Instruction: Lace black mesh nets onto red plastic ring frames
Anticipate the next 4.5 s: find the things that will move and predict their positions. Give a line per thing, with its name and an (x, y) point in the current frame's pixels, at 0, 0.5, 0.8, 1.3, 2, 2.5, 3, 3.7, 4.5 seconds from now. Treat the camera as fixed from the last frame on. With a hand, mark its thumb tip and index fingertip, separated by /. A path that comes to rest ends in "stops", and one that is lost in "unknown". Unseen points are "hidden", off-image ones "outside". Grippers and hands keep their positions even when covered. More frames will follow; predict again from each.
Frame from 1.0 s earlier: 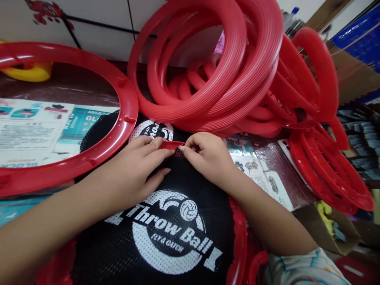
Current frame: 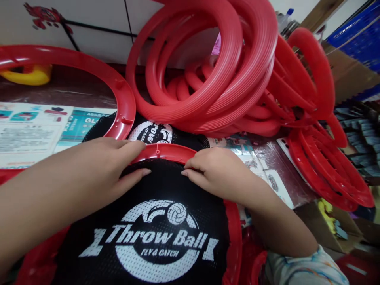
black Throw Ball mesh net: (148, 231) (149, 232) (153, 232) (155, 232) (155, 230) (155, 230) (156, 229) (153, 230) (149, 230)
red plastic ring frame: (140, 234) (142, 236) (147, 236) (149, 234) (147, 234) (147, 235) (149, 234) (145, 234) (143, 234)
left hand: (145, 166)/(142, 154) (164, 158)/(161, 161) (163, 157)/(160, 163) (164, 157)/(159, 161) (164, 152)/(160, 158) (162, 153)/(160, 159) (163, 153)/(161, 159) (156, 152)/(152, 159) (165, 166)/(174, 154)
right hand: (185, 170)/(188, 173) (185, 167)/(188, 171) (194, 148)/(195, 152) (183, 168)/(184, 168) (186, 153)/(187, 158) (188, 154)/(188, 158) (187, 153)/(188, 159) (192, 154)/(196, 163) (191, 154)/(195, 161)

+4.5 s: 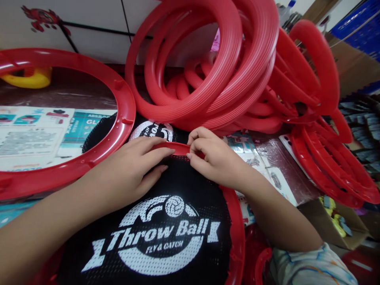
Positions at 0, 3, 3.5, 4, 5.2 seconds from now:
black Throw Ball mesh net: (151, 230) hidden hidden outside hidden
red ribbed outer ring: (183, 57) (183, 57) hidden hidden outside

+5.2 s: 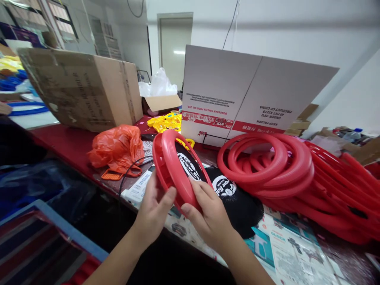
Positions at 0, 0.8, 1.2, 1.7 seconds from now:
red ribbed outer ring: (186, 171) (195, 168) (190, 169) (191, 170)
left hand: (172, 182)/(166, 164) (199, 212)/(180, 167) (204, 216)/(182, 165) (201, 215)/(178, 164)
right hand: (183, 205)/(184, 177) (200, 242)/(215, 186) (203, 239)/(210, 185) (200, 240)/(202, 186)

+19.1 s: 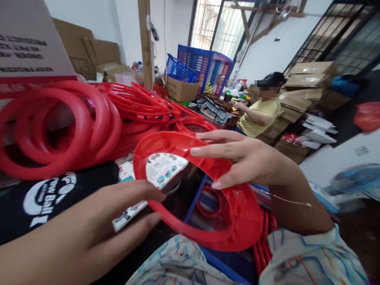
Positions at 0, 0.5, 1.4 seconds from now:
red plastic ring frame: (196, 190) hidden outside
left hand: (151, 212)/(161, 191) (98, 186)/(90, 188) (48, 203)/(54, 170)

